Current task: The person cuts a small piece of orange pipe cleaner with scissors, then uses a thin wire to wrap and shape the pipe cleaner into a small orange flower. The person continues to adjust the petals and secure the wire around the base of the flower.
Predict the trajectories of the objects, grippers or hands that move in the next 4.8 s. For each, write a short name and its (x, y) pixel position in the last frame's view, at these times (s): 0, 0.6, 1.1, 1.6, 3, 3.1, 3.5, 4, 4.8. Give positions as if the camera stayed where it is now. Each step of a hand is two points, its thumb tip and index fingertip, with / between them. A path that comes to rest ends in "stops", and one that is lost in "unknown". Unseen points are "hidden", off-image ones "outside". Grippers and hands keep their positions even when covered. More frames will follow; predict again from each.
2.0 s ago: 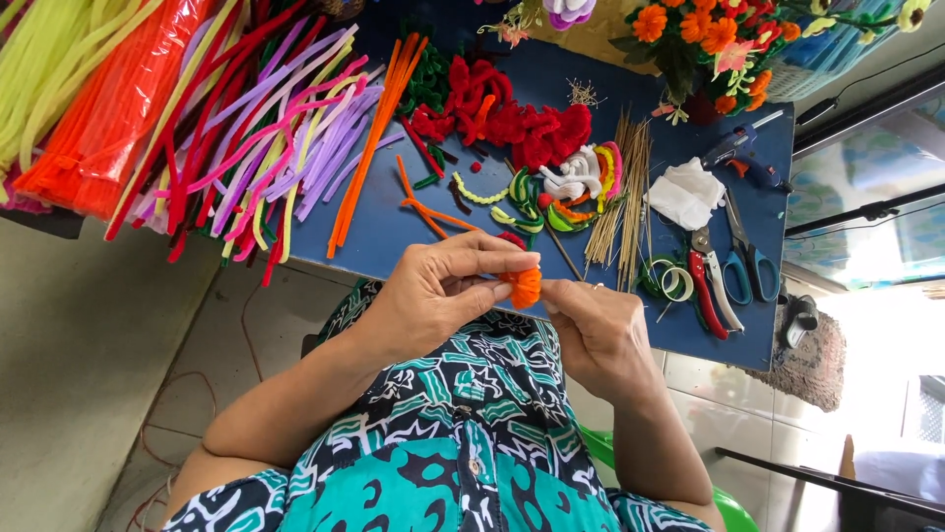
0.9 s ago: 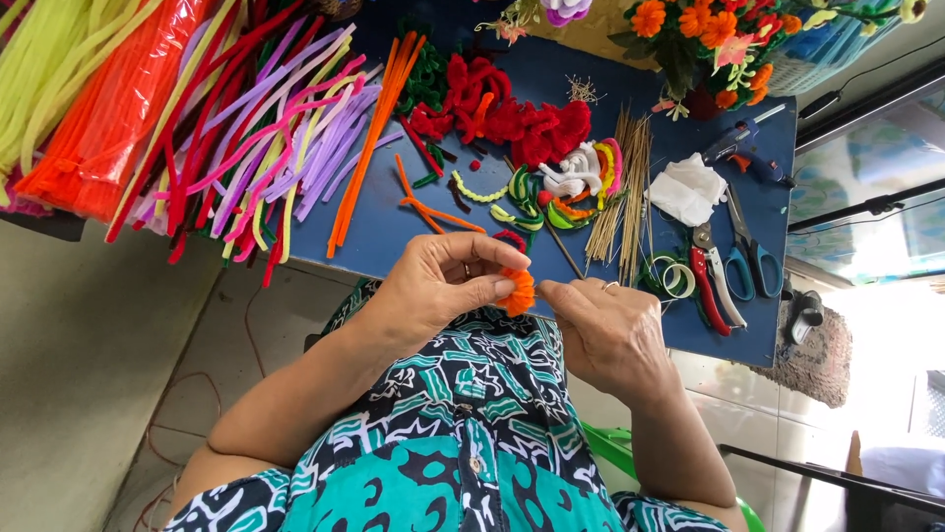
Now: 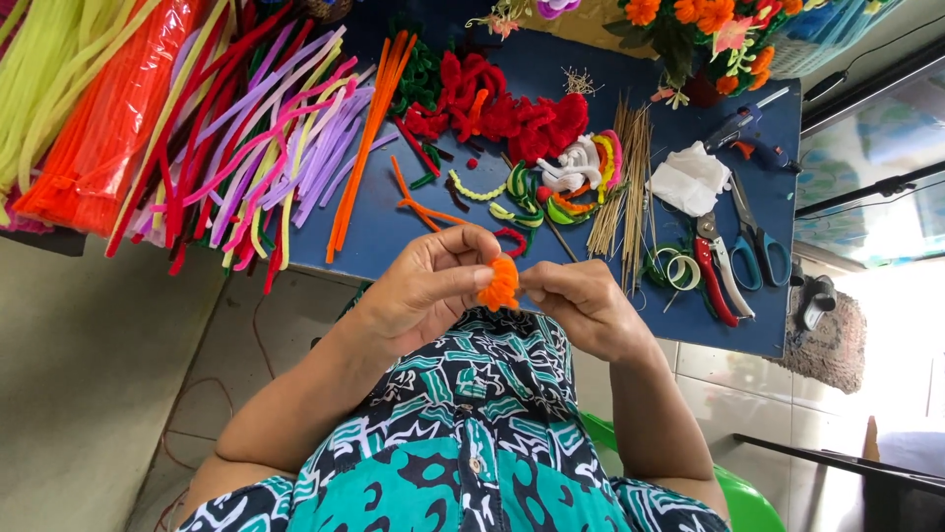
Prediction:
orange pipe cleaner flower on wire stem: (501, 284) (485, 257) (514, 242) (509, 255) (508, 260) (507, 260) (498, 249) (457, 234) (440, 231)
left hand: (492, 273)/(500, 248) (475, 249)/(487, 229) (508, 277)/(510, 225) (516, 275)/(517, 232) (515, 268)/(522, 267) (519, 271)/(522, 267) (507, 255)/(513, 251) (468, 247)/(467, 255) (435, 243)/(455, 259)
right hand: (532, 280)/(516, 300) (499, 274)/(493, 250) (522, 251)/(523, 242) (514, 270)/(518, 254) (518, 281)/(510, 254) (515, 281)/(510, 253) (506, 266)/(504, 241) (467, 249)/(464, 227) (451, 242)/(446, 221)

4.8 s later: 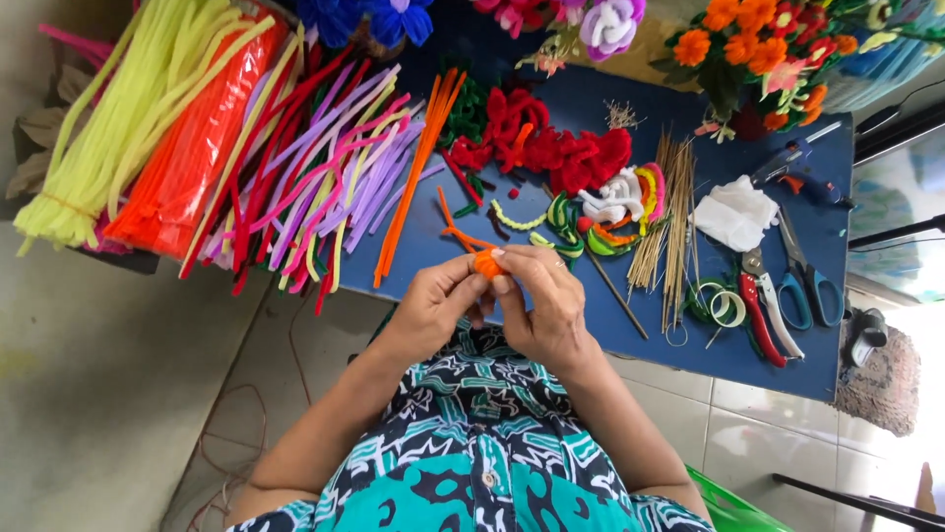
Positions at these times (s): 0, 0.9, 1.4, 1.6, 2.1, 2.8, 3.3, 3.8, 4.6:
orange pipe cleaner flower on wire stem: (487, 265) (524, 306) (536, 319) (539, 319) (547, 306) (542, 310) (545, 304) (526, 300) (511, 296)
left hand: (481, 275)/(500, 291) (528, 308)/(532, 311) (547, 319)/(554, 322) (551, 321)/(559, 322) (545, 300)/(558, 306) (554, 316)/(559, 320) (550, 304)/(553, 323) (534, 305)/(535, 316) (520, 306)/(516, 325)
right hand: (499, 277)/(494, 256) (544, 335)/(535, 285) (547, 338)/(538, 318) (550, 337)/(542, 317) (577, 339)/(577, 294) (550, 329)/(544, 314) (558, 323)/(550, 293) (533, 316)/(530, 298) (512, 308)/(515, 294)

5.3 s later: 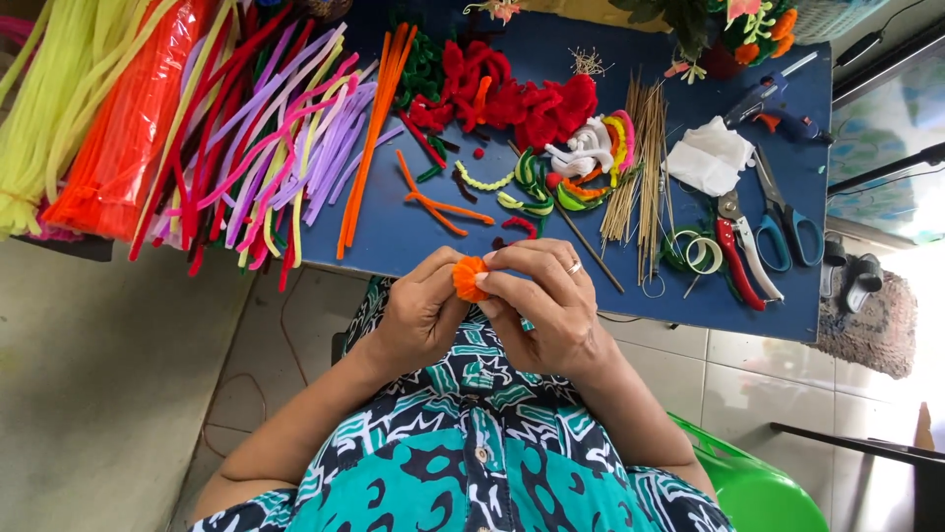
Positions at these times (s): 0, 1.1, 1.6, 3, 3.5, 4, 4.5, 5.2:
orange pipe cleaner flower on wire stem: (471, 278) (476, 287) (479, 299) (483, 298) (492, 324) (492, 324) (453, 278) (442, 259)
left hand: (477, 282)/(490, 286) (484, 304)/(496, 287) (481, 291)/(501, 303) (485, 298)/(502, 306) (498, 330)/(476, 345) (493, 328)/(472, 354) (453, 284)/(459, 301) (445, 265)/(460, 277)
right hand: (485, 297)/(476, 283) (469, 303)/(469, 265) (478, 311)/(463, 284) (501, 321)/(491, 303) (472, 359)/(484, 300) (479, 330)/(478, 311) (574, 280)/(578, 264) (707, 256)/(711, 241)

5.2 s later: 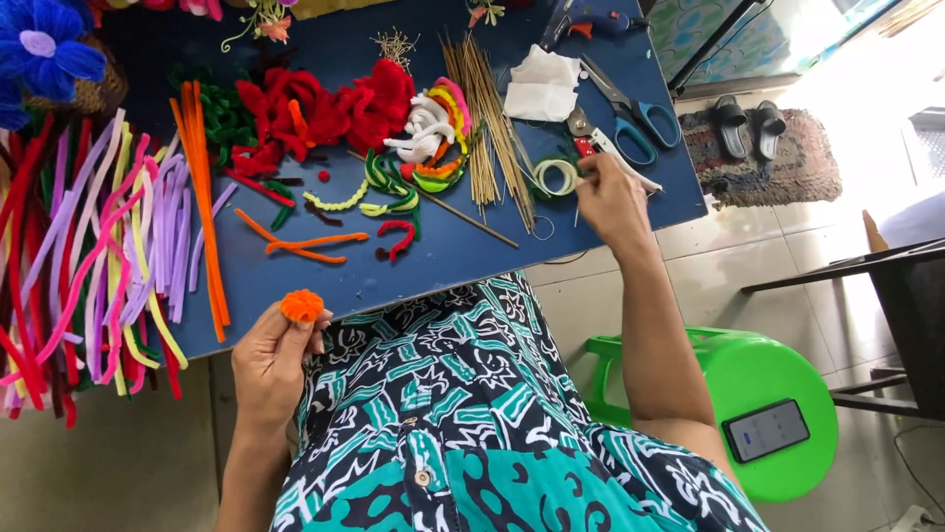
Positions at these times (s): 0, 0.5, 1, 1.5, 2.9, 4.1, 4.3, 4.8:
orange pipe cleaner flower on wire stem: (303, 307) (298, 309) (282, 312) (277, 315) (231, 276) (276, 231) (297, 233) (266, 235)
short dark green pipe cleaner piece: (569, 149) (569, 149) (569, 149) (558, 135) (324, 159) (324, 251) (315, 255) (350, 204)
left hand: (308, 312)/(331, 316) (300, 316)/(325, 320) (288, 324)/(309, 317) (282, 326)/(304, 319) (238, 289)/(264, 290) (284, 241)/(308, 240) (304, 246)/(324, 242) (276, 249)/(295, 240)
right hand: (578, 183)/(578, 168) (581, 162)/(584, 147) (602, 112)/(595, 110) (577, 151)/(578, 138) (342, 180)/(333, 169) (350, 244)/(347, 239) (342, 248)/(343, 246) (372, 208)/(377, 206)

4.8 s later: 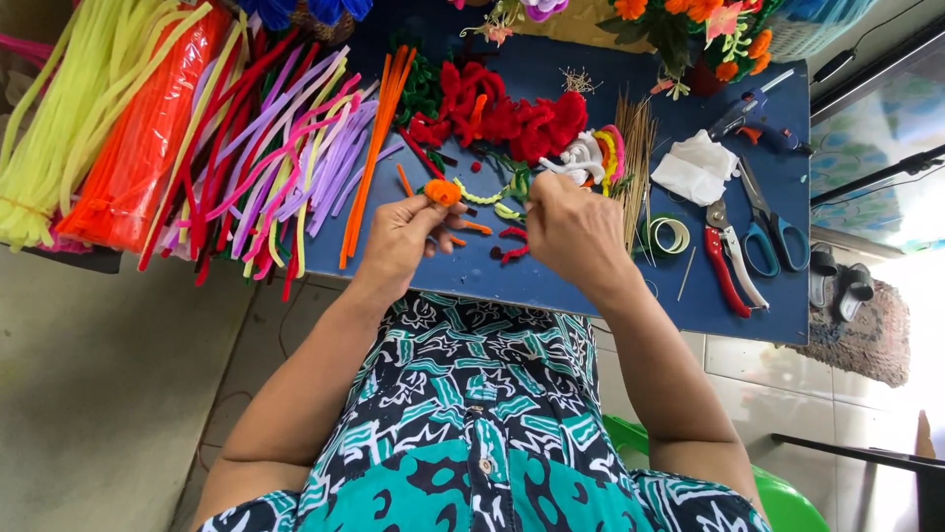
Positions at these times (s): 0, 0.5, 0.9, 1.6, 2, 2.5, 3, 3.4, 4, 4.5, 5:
orange pipe cleaner flower on wire stem: (442, 192) (422, 194) (389, 192) (444, 208) (458, 198) (472, 210) (477, 206) (522, 271) (492, 212) (498, 215) (504, 219)
short dark green pipe cleaner piece: (521, 195) (494, 199) (521, 206) (522, 223) (492, 210) (483, 228) (489, 226) (509, 262) (507, 233) (512, 234) (517, 234)
left hand: (443, 206)/(461, 206) (428, 206)/(445, 207) (396, 204)/(411, 208) (444, 216)/(457, 212) (460, 209)/(478, 208) (471, 225)/(486, 229) (474, 218)/(483, 230) (500, 269)/(513, 276) (490, 224)/(490, 254) (514, 265)/(503, 286) (497, 226)/(508, 251)
right hand: (533, 206)/(541, 206) (499, 198)/(505, 195) (525, 214)/(530, 210) (524, 232)/(524, 208) (513, 227)/(517, 230) (508, 237)/(509, 241) (521, 235)/(525, 239) (509, 236)/(512, 235) (518, 245)/(526, 253) (522, 272)/(521, 278) (524, 241)/(525, 257)

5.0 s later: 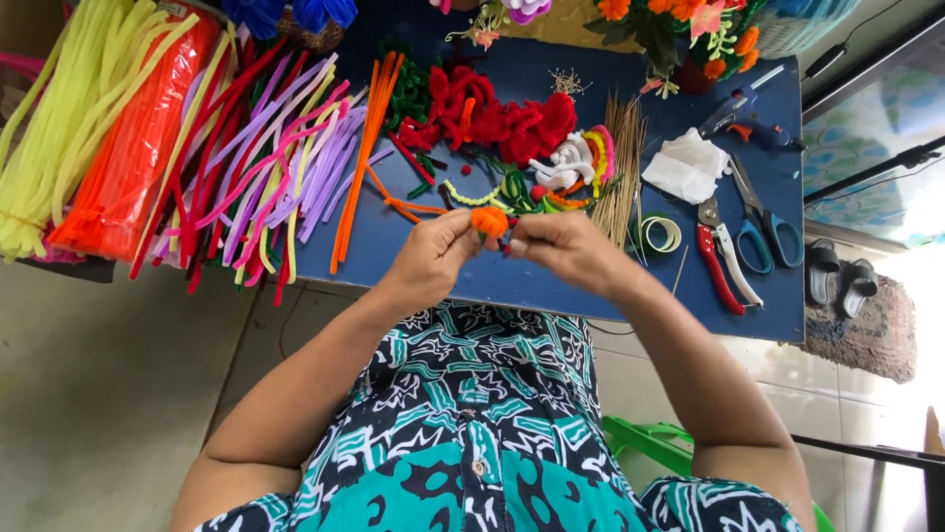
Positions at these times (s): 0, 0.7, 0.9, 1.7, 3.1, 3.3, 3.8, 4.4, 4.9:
orange pipe cleaner flower on wire stem: (489, 222) (499, 263) (485, 230) (507, 266) (521, 278) (510, 255) (497, 233) (484, 210) (511, 272)
left hand: (482, 229)/(495, 254) (495, 263)/(491, 291) (475, 234)/(476, 271) (493, 265)/(493, 282) (501, 271)/(499, 276) (494, 256)/(498, 269) (483, 260)/(489, 270) (467, 215)/(484, 226) (492, 263)/(507, 263)
right hand: (511, 243)/(513, 259) (509, 237)/(501, 254) (506, 247)/(511, 265) (514, 236)/(510, 251) (514, 237)/(509, 248) (512, 234)/(495, 250) (507, 256)/(515, 264) (492, 235)/(493, 254) (509, 245)/(517, 246)

